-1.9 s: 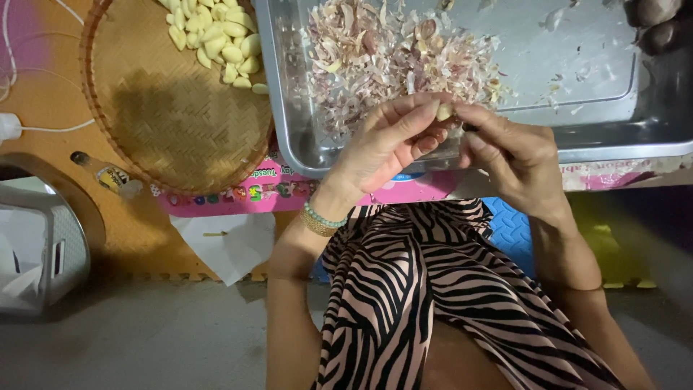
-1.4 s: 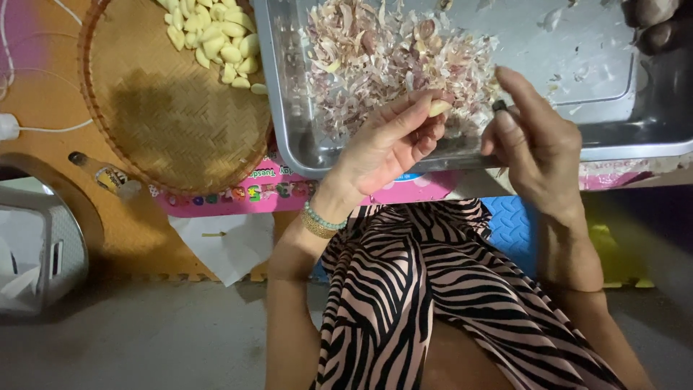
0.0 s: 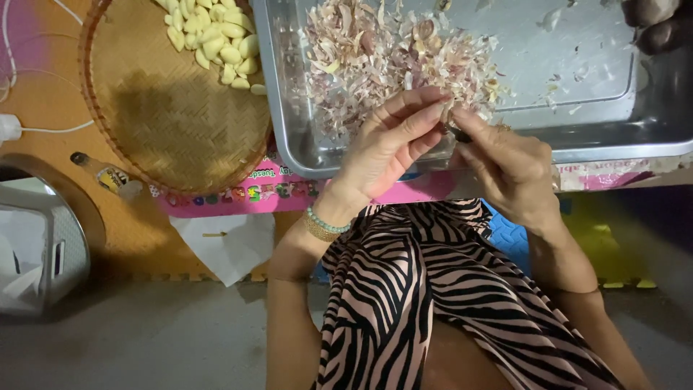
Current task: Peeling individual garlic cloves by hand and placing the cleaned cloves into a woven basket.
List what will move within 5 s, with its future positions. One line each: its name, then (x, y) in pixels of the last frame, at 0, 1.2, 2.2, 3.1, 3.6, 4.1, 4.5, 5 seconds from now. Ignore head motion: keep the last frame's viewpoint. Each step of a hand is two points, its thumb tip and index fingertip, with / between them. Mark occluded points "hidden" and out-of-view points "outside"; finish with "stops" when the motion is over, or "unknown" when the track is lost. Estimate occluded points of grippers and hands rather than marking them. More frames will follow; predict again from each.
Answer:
garlic clove: (446, 113) (449, 117) (445, 117) (438, 119) (441, 126) (444, 128) (443, 123) (436, 129)
small dark-handled knife: (460, 133) hidden (472, 127) (483, 118) (489, 113) (492, 109) (495, 106) (483, 117)
left hand: (433, 108)/(440, 92) (437, 115)/(448, 96) (429, 123)/(449, 98) (425, 123)/(442, 106) (428, 129)/(444, 109) (429, 136)/(444, 107) (428, 136)/(444, 103) (422, 126)/(431, 97)
right hand: (461, 145)/(454, 110) (480, 120)/(460, 106) (466, 143)/(474, 90) (467, 154)/(457, 122) (489, 131)/(482, 93) (474, 155)/(464, 122) (498, 123)/(489, 81) (482, 129)/(476, 97)

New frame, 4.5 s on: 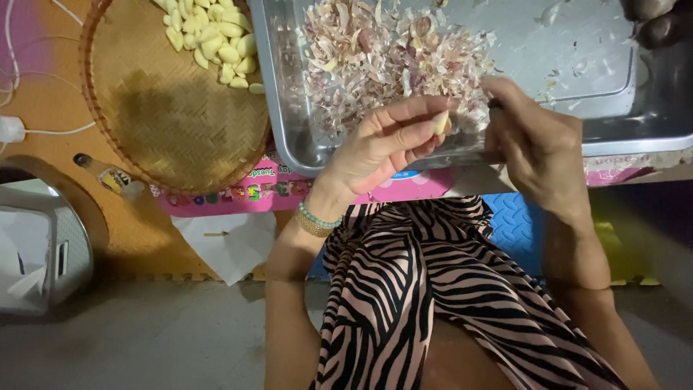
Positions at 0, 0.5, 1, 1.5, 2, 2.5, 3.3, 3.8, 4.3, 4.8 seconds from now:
garlic clove: (441, 122) (434, 128) (438, 109) (439, 107) (435, 102) (437, 106) (425, 105) (428, 107) (429, 101) (435, 105)
small dark-handled knife: (494, 104) (482, 116) (472, 125) (463, 131) (468, 130) (470, 125) (495, 129) (488, 116) (482, 112) (456, 127)
left hand: (426, 135)/(442, 102) (421, 125)/(429, 96) (418, 118)/(426, 97) (423, 119)/(426, 91) (431, 121)/(433, 88) (429, 121)/(439, 88) (407, 113)/(417, 82) (416, 119)/(426, 82) (420, 121)/(425, 81) (430, 128)/(431, 89)
right hand: (497, 122)/(488, 79) (480, 128)/(475, 95) (470, 137)/(484, 108) (463, 148)/(458, 112) (462, 144)/(463, 100) (468, 140)/(460, 103) (464, 145)/(468, 137) (466, 126)/(476, 84) (479, 123)/(482, 71) (460, 145)/(449, 103)

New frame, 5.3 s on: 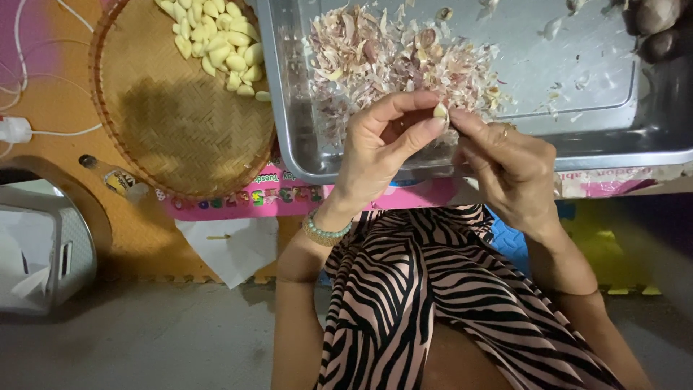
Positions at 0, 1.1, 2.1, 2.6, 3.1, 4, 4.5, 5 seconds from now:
small dark-handled knife: (458, 133) (484, 129) hidden hidden (494, 115) (461, 138) stops
right hand: (462, 150)/(454, 115) (484, 137)/(485, 118) (465, 157)/(454, 126) (465, 141)/(454, 120) (494, 130)/(494, 84) (468, 155)/(457, 116) (468, 147)/(456, 117) (471, 140)/(451, 115)

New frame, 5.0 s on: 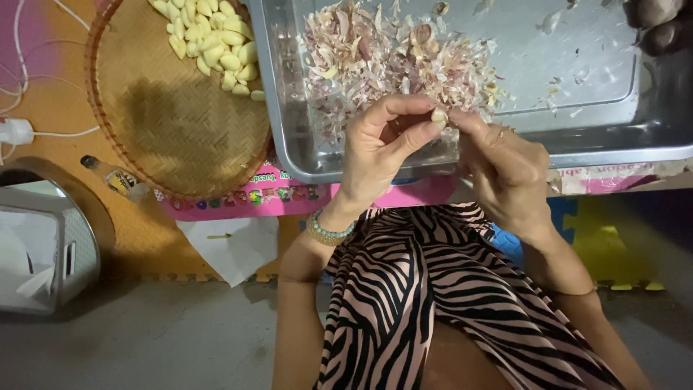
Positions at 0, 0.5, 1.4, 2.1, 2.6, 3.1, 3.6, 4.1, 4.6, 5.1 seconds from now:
small dark-handled knife: (460, 135) (460, 135) (464, 133) (468, 128) (471, 126) (489, 119) (464, 134) (462, 134) (464, 130) (469, 127)
left hand: (435, 127)/(428, 104) (436, 131)/(433, 110) (441, 130)/(435, 101) (442, 128)/(441, 103) (445, 130)/(445, 106) (435, 134)/(432, 97) (440, 132)/(440, 104) stops
right hand: (471, 137)/(450, 111) (465, 145)/(450, 114) (469, 140)/(452, 106) (478, 131)/(464, 103) (480, 133)/(467, 102) (493, 127)/(477, 96) (469, 147)/(457, 104) (468, 152)/(457, 114) (469, 145)/(457, 112) (475, 140)/(466, 108)

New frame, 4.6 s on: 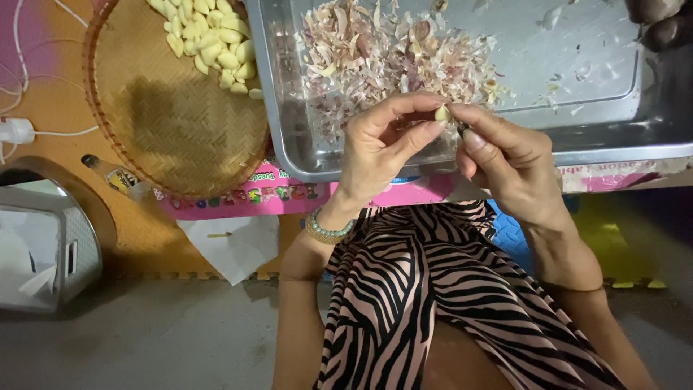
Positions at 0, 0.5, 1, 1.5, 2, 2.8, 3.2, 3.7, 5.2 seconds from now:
small dark-handled knife: (462, 128) (468, 124) (463, 133) (463, 132) (460, 132) (479, 123) (471, 131) (471, 128) (464, 129)
right hand: (468, 143)/(456, 110) (474, 137)/(464, 105) (467, 148)/(460, 102) (463, 149)/(455, 110) (461, 149)/(456, 110) (484, 142)/(475, 103) (469, 146)/(461, 105) (473, 145)/(462, 107) (467, 144)/(456, 114)

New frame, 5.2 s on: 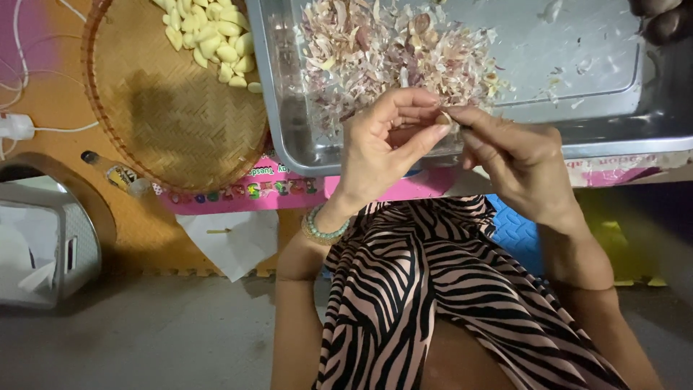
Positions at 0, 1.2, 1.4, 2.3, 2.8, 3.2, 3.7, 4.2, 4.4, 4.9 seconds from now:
left hand: (443, 135)/(437, 98) (443, 130)/(434, 96) (444, 130)/(445, 103) (428, 126)/(426, 98) (434, 127)/(430, 108) (437, 128)/(430, 109) stops
right hand: (467, 142)/(456, 113) (469, 145)/(460, 110) (473, 142)/(465, 107) (469, 149)/(461, 108) (462, 148)/(456, 106) (463, 148)/(457, 108) (470, 151)/(459, 104) (464, 146)/(462, 101) (468, 150)/(457, 106) (484, 153)/(463, 100)

